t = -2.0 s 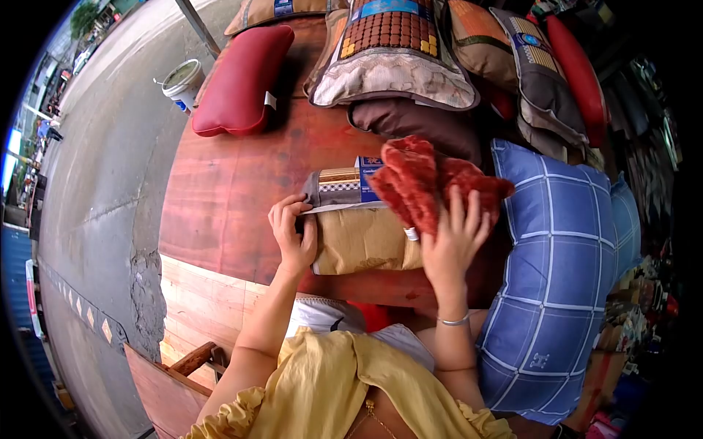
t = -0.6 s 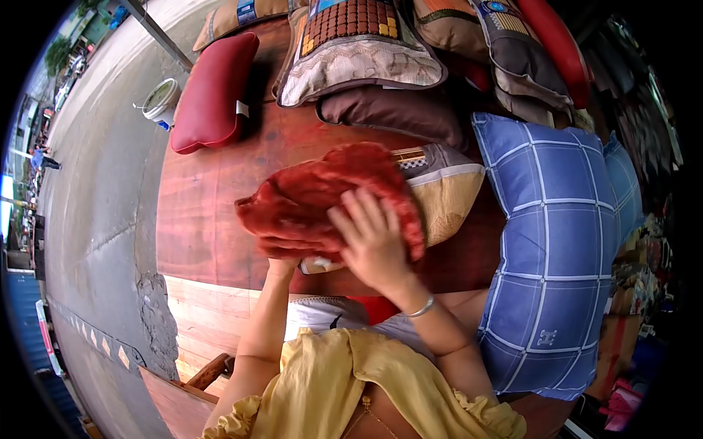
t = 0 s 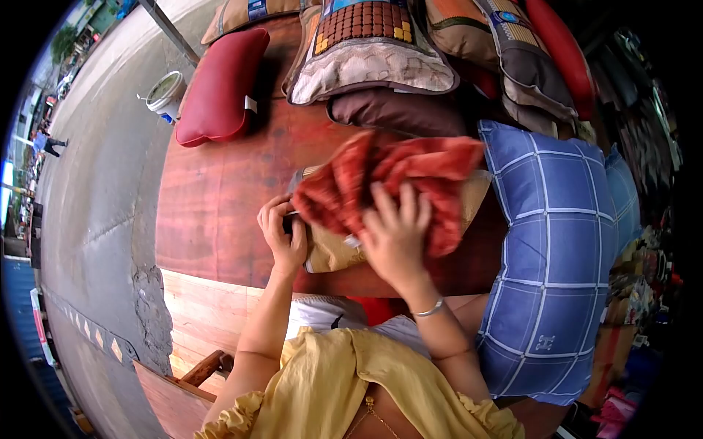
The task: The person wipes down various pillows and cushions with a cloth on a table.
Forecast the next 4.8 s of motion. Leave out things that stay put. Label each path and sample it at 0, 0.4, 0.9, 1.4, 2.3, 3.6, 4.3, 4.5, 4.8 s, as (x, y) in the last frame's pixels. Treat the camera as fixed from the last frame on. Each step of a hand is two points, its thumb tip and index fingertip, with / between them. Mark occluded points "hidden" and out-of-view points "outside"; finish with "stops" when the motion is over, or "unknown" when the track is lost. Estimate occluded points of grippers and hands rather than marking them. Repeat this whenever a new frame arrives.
red plush cloth: (387, 184) (333, 201) (434, 178) (335, 206) (295, 215) (445, 190) (431, 186) (449, 187) (310, 223)
small grey and tan bamboo pillow with blue label: (379, 219) (409, 201) (364, 208) (419, 197) (393, 204) (376, 205) (370, 209) (371, 207) (390, 203)
left hand: (295, 217)/(292, 207) (303, 222)/(287, 202) (295, 219)/(293, 208) (310, 219)/(300, 205) (277, 211)/(278, 192) (295, 216)/(295, 205) (296, 217)/(294, 207) (296, 216)/(293, 206) (294, 217)/(287, 207)
right hand: (362, 230)/(369, 217) (286, 247)/(287, 197) (445, 182)/(453, 169) (317, 231)/(319, 216) (301, 245)/(307, 201) (461, 189)/(473, 165) (450, 195)/(454, 165) (473, 196)/(479, 169) (322, 245)/(310, 218)

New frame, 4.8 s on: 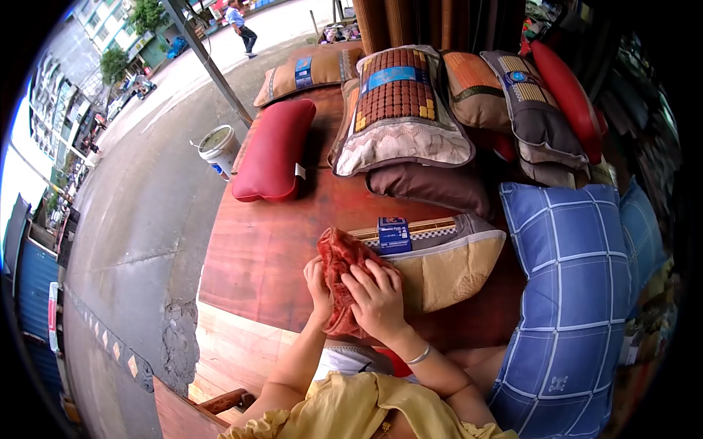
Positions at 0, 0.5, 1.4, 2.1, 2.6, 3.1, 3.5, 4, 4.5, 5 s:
red plush cloth: (347, 277) (470, 251) (462, 248) (464, 250) (354, 276) (444, 254) (373, 269) (415, 250) (447, 251) (347, 268)
small grey and tan bamboo pillow with blue label: (417, 263) (403, 268) (400, 268) (402, 269) (421, 263) (405, 268) (419, 262) (409, 267) (404, 268) (422, 262)
right hand: (356, 296)/(348, 272) (486, 260)/(489, 235) (471, 261)/(473, 238) (480, 265)/(479, 241) (374, 295)/(364, 274) (449, 274)/(451, 251) (392, 289)/(385, 268) (420, 275)/(417, 253) (460, 269)/(458, 246) (359, 287)/(350, 268)

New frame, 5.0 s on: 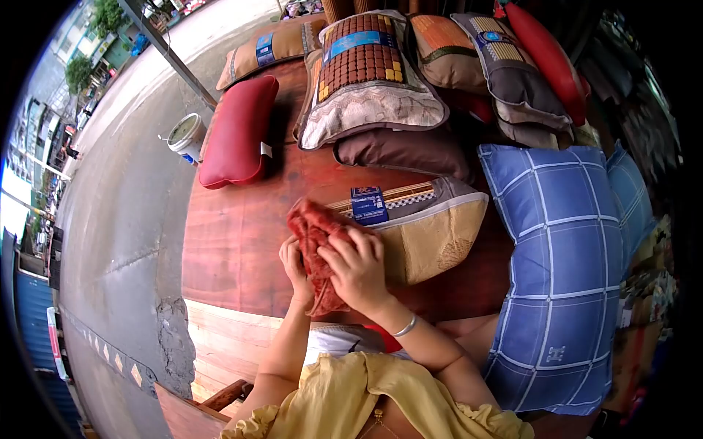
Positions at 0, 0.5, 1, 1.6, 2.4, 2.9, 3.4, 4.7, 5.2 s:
red plush cloth: (321, 247) (455, 213) (371, 236) (506, 237) (468, 248) (476, 268) (500, 251) (418, 203) (435, 188)
small grey and tan bamboo pillow with blue label: (401, 233) (386, 237) (398, 235) (391, 217) (381, 255) (381, 261) (392, 226) (386, 243) (389, 243)
left hand: (309, 253)/(305, 241) (311, 251)/(311, 241) (311, 248)/(310, 241) (315, 253)/(315, 256) (367, 299)/(363, 258) (300, 239)/(297, 226) (279, 256)/(263, 216) (330, 263)/(309, 243) (326, 266)/(309, 247)
right hand: (335, 265)/(323, 247) (469, 229)/(471, 205) (391, 251)/(382, 234) (527, 237)/(532, 224) (481, 223)/(479, 205) (476, 237)/(469, 218) (510, 230)/(506, 207) (406, 225)/(402, 207) (437, 209)/(436, 194)

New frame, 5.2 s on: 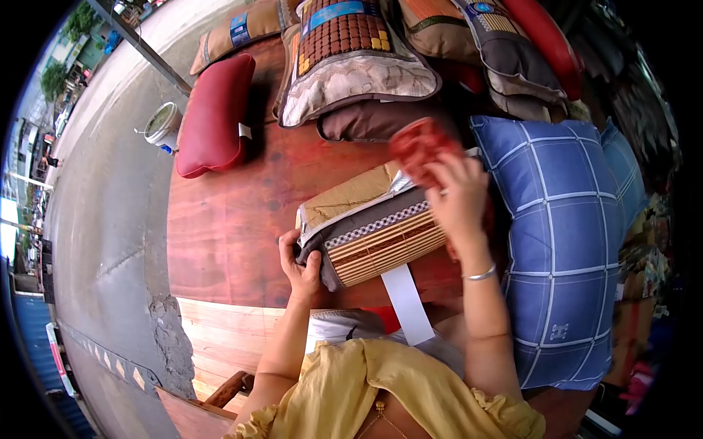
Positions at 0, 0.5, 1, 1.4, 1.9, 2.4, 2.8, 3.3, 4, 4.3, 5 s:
red plush cloth: (431, 162) (337, 235) (462, 169) (347, 232) (452, 161) (356, 206) (438, 160) (386, 190) (338, 224) (453, 158) (435, 168)
small grey and tan bamboo pillow with blue label: (382, 222) (395, 208) (381, 220) (401, 208) (380, 220) (389, 211) (375, 221) (380, 219) (402, 211) (381, 220) (382, 220)
right hand: (433, 185)/(431, 168) (312, 265)/(303, 241) (467, 176)/(467, 157) (322, 261)/(313, 241) (445, 185)/(444, 162) (355, 234)/(342, 210) (432, 186)/(431, 164) (378, 211)/(371, 190) (323, 248)/(314, 226) (451, 176)/(452, 156) (422, 184)/(421, 166)

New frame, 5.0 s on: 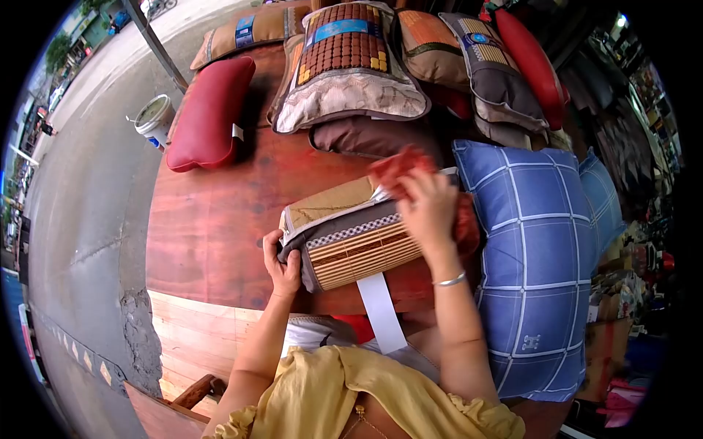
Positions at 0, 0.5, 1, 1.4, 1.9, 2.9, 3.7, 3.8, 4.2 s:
red plush cloth: (417, 184) (343, 235) (432, 169) (350, 244) (436, 184) (392, 217) (377, 228) (335, 244) (433, 172)
small grey and tan bamboo pillow with blue label: (362, 230) (381, 216) (366, 231) (385, 212) (365, 230) (368, 222) (368, 228) (373, 220) (358, 231)
right hand: (404, 198)/(404, 181) (301, 260)/(301, 240) (428, 191)/(432, 175) (298, 263)/(292, 238) (413, 195)/(419, 179) (347, 234)/(347, 212) (332, 241)/(330, 219) (292, 270)/(288, 245) (431, 192)/(434, 174)

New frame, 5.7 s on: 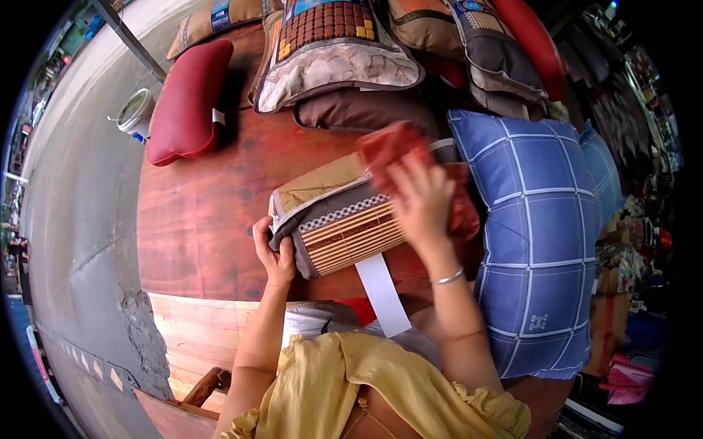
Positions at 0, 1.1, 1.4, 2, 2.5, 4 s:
red plush cloth: (412, 170) (408, 180) (349, 232) (460, 208) (436, 231) (325, 154)
small grey and tan bamboo pillow with blue label: (351, 214) (348, 211) (370, 194) (370, 207) (340, 211) (424, 156)
left hand: (285, 237)/(269, 218) (284, 234)/(268, 217) (281, 231)/(262, 209) (336, 196)/(331, 187) (420, 158)/(414, 154) (291, 246)/(286, 227)
right hand: (396, 194)/(395, 169) (396, 220)/(397, 194) (340, 263)/(336, 242) (468, 197)/(467, 185) (443, 217)/(442, 201) (365, 212)/(369, 159)

